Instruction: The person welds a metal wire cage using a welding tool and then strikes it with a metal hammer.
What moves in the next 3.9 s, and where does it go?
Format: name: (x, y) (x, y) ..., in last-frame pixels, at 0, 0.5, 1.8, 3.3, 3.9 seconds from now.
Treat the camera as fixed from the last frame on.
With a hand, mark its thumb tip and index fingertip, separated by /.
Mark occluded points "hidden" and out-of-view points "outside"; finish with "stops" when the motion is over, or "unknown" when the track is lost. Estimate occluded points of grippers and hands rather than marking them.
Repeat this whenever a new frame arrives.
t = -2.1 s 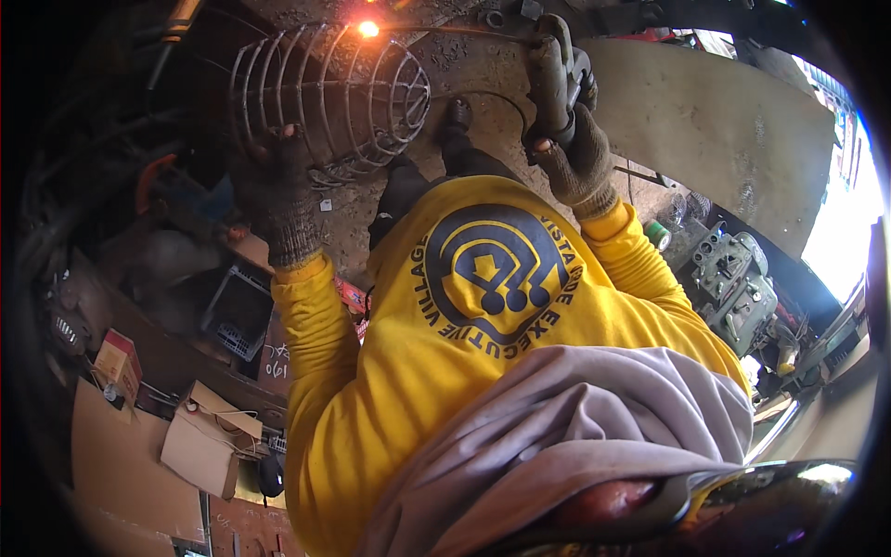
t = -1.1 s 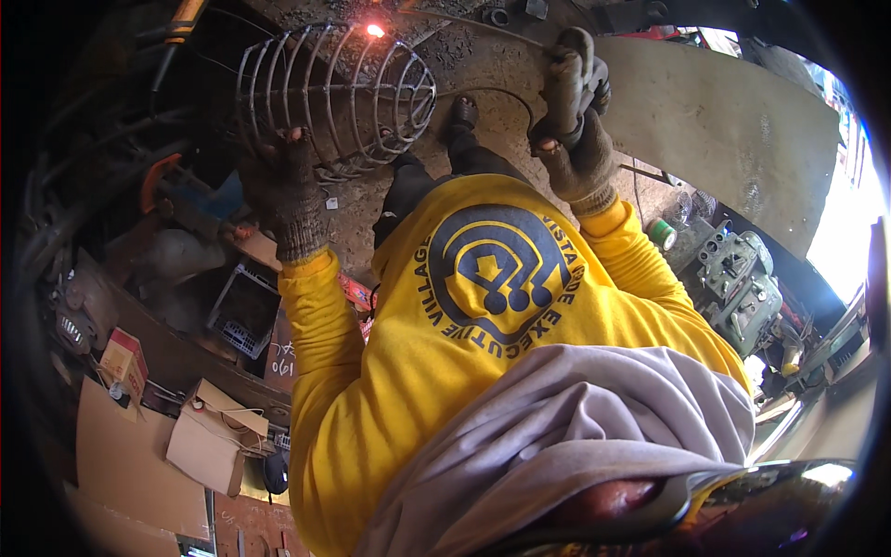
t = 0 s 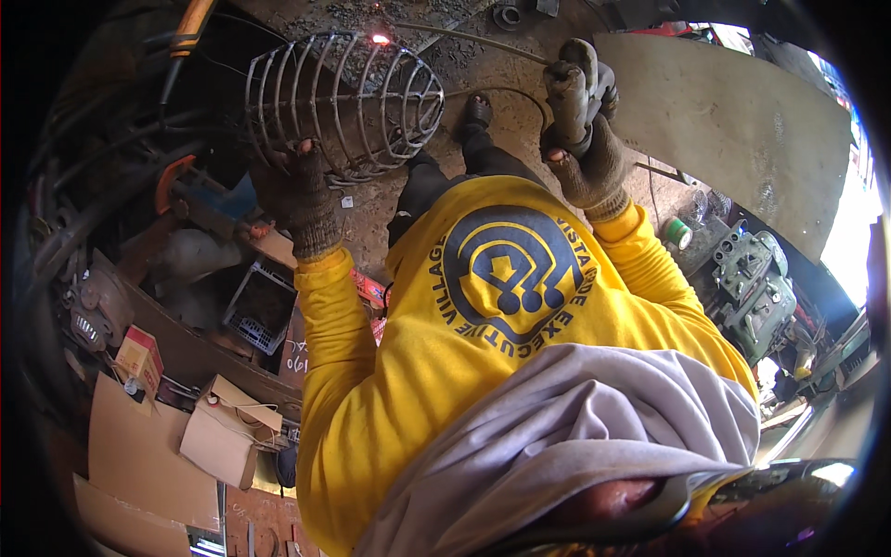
welding electrode holder with rod: (575, 92) (542, 75) (542, 74) (531, 77) (541, 76)
left hand: (306, 143)/(253, 121) (304, 146)/(275, 143) (298, 142)/(270, 137) (313, 141)/(294, 151) (313, 146)/(271, 143)
right hand: (543, 151)/(560, 113) (519, 144)/(540, 98) (525, 138)/(542, 102) (519, 134)/(531, 97) (518, 142)/(540, 100)

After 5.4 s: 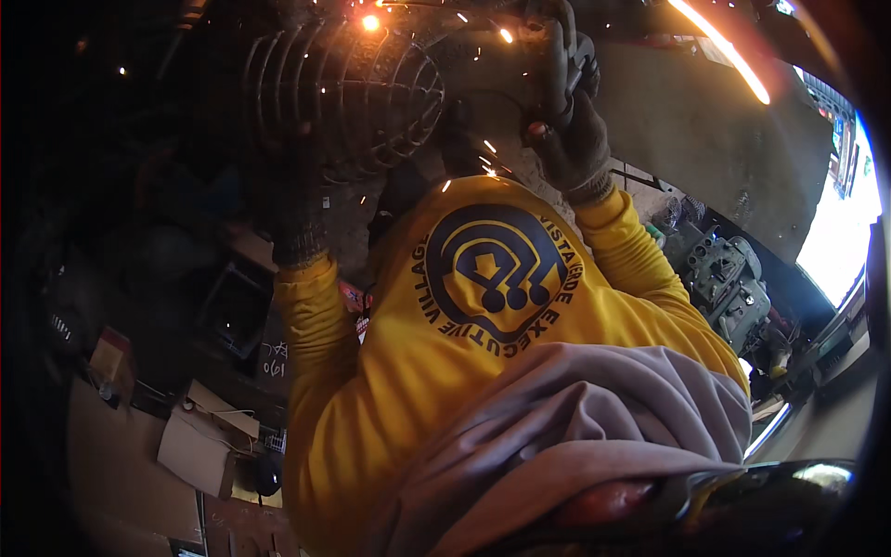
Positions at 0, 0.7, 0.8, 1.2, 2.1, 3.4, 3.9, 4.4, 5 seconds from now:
metal wire cage: (344, 100) (330, 91) (330, 90) (328, 90) (320, 90) (329, 97) stops
welding electrode holder with rod: (560, 63) (555, 68) (553, 67) (550, 65) (554, 63) (506, 54) (498, 51) (492, 57) (487, 61)
left hand: (238, 151)/(260, 123) (221, 156)/(238, 100) (221, 167)/(240, 100) (225, 157)/(236, 107) (217, 156)/(230, 119) (236, 149)/(242, 103) (233, 152)/(239, 105) (287, 135)/(256, 135) (295, 121)/(269, 139)
right hand: (531, 122)/(543, 92) (528, 136)/(544, 99) (529, 134)/(543, 102) (529, 132)/(542, 107) (530, 130)/(534, 92) (486, 125)/(507, 80) (483, 113)/(503, 81) (467, 119)/(489, 72) (474, 123)/(495, 69)

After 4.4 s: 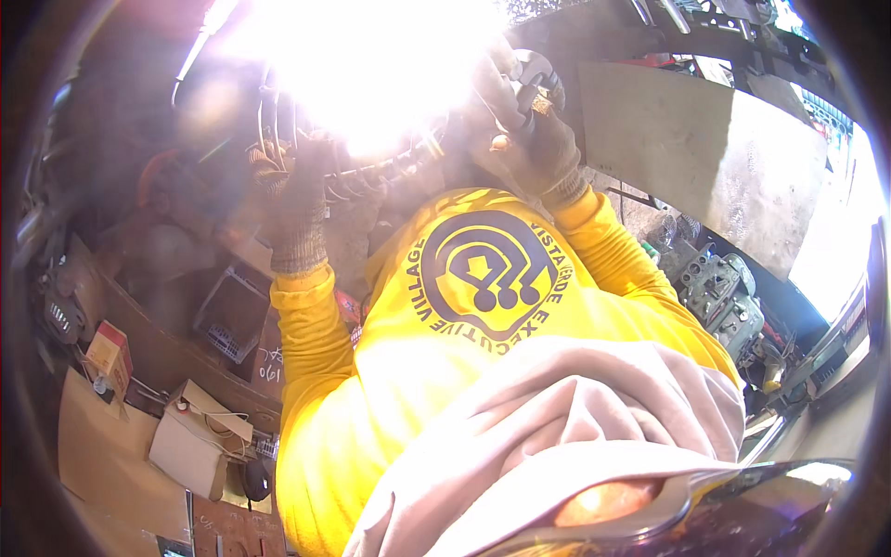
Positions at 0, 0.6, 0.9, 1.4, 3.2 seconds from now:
welding electrode holder with rod: (508, 84) (503, 87) (515, 88) (509, 90) (527, 87)
left hand: (306, 145)/(274, 143) (319, 132)/(291, 148) (296, 136)/(293, 131) (239, 160)/(263, 105) (238, 157)/(260, 112)
right hand: (482, 142)/(505, 98) (488, 146)/(511, 96) (500, 137)/(510, 87) (497, 142)/(516, 105) (499, 146)/(524, 100)

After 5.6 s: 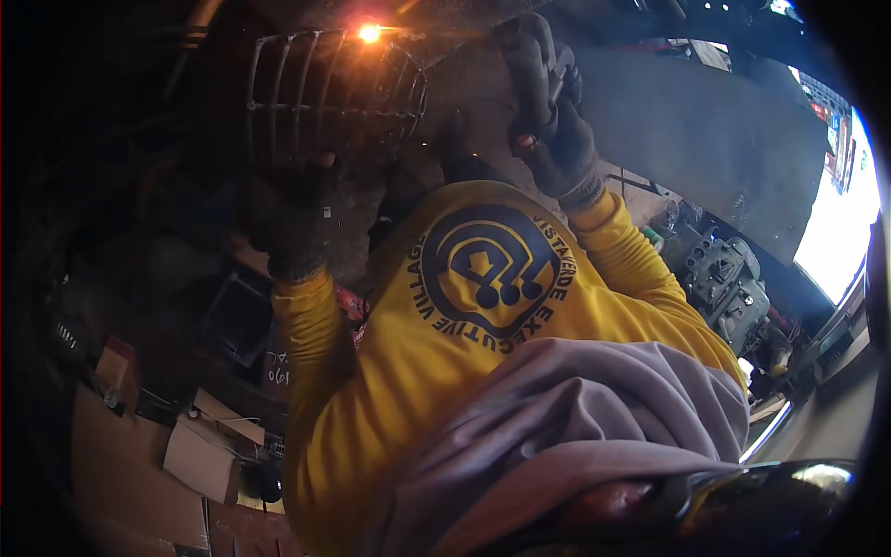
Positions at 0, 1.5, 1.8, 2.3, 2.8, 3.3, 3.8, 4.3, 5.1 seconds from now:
metal wire cage: (337, 103) (341, 98) (336, 97) (302, 124) (371, 104) (379, 100) (377, 106) (375, 104) (379, 93)
welding electrode holder with rod: (536, 71) (570, 70) (567, 69) (490, 73) (501, 86) (505, 89) (515, 93) (499, 85) (517, 85)
left hand: (231, 161)/(255, 118) (235, 155)/(260, 114) (248, 141)/(261, 115) (264, 153)/(233, 141) (329, 119)/(303, 93) (354, 120)/(304, 97) (338, 130)/(303, 122) (343, 127)/(304, 118) (322, 120)/(306, 94)
right hand: (521, 132)/(523, 110) (544, 127)/(552, 87) (543, 123)/(539, 98) (478, 141)/(490, 99) (484, 143)/(506, 109) (488, 143)/(508, 114) (484, 139)/(504, 93) (490, 139)/(506, 91) (499, 140)/(516, 111)

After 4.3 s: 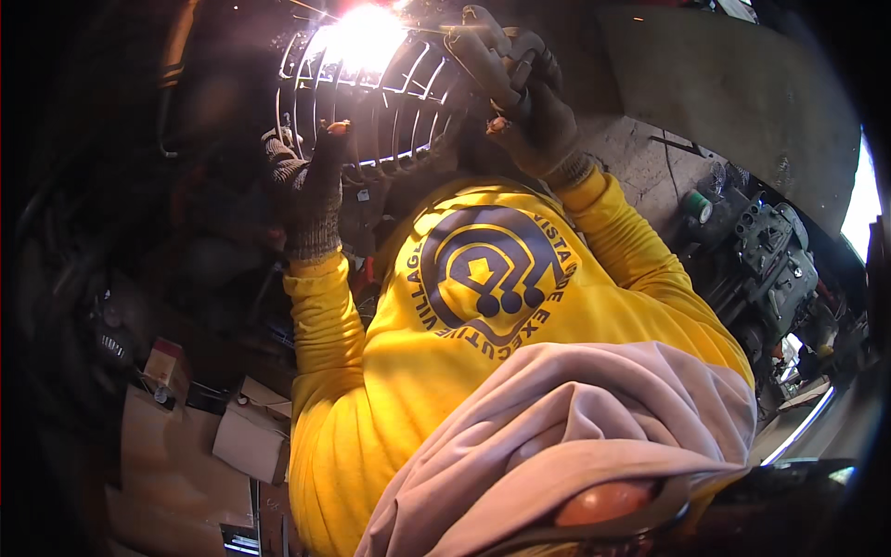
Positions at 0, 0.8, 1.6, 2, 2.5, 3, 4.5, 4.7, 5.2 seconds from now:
metal wire cage: (370, 100) (365, 92) (365, 91) (364, 88) (360, 89) stops
welding electrode holder with rod: (493, 61) (513, 58) (500, 59) (498, 58) (517, 55) (503, 53) (518, 51) stops
left hand: (341, 130)/(302, 127) (308, 133)/(292, 108) (342, 130)/(299, 133) (335, 133)/(294, 135) (293, 150)/(290, 115) (357, 131)/(294, 138) (342, 138)/(291, 102) (359, 134)/(292, 106) (364, 130)/(306, 134)
right hand: (494, 121)/(501, 66) (500, 122)/(519, 86) (494, 123)/(496, 65) (493, 119)/(491, 68) (508, 119)/(520, 78) (494, 125)/(516, 75) (500, 121)/(513, 81) stops

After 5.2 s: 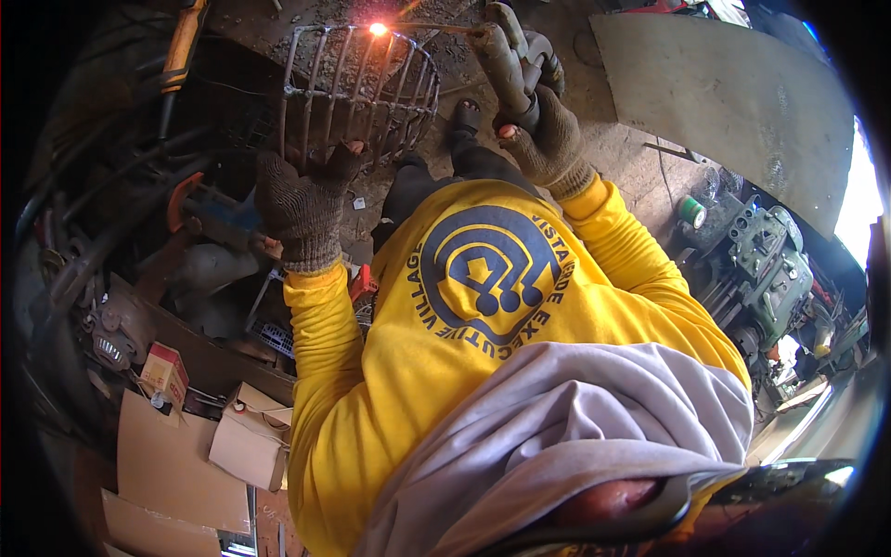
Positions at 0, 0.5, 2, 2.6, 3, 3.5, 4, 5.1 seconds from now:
welding electrode holder with rod: (508, 64) (492, 59) (469, 55) (462, 56) (463, 55) (473, 47) (472, 53) (470, 54)
left hand: (366, 139)/(308, 142) (364, 136)/(296, 139) (355, 132)/(299, 132) (332, 132)/(290, 135) (345, 127)/(298, 141) (352, 131)/(298, 116) (347, 137)/(292, 133) (351, 136)/(291, 136)
right hand: (495, 133)/(511, 93) (480, 130)/(505, 78) (466, 125)/(491, 67) (464, 121)/(480, 71) (469, 119)/(478, 70) (471, 113)/(495, 68) (469, 125)/(494, 67) (468, 120)/(489, 73)

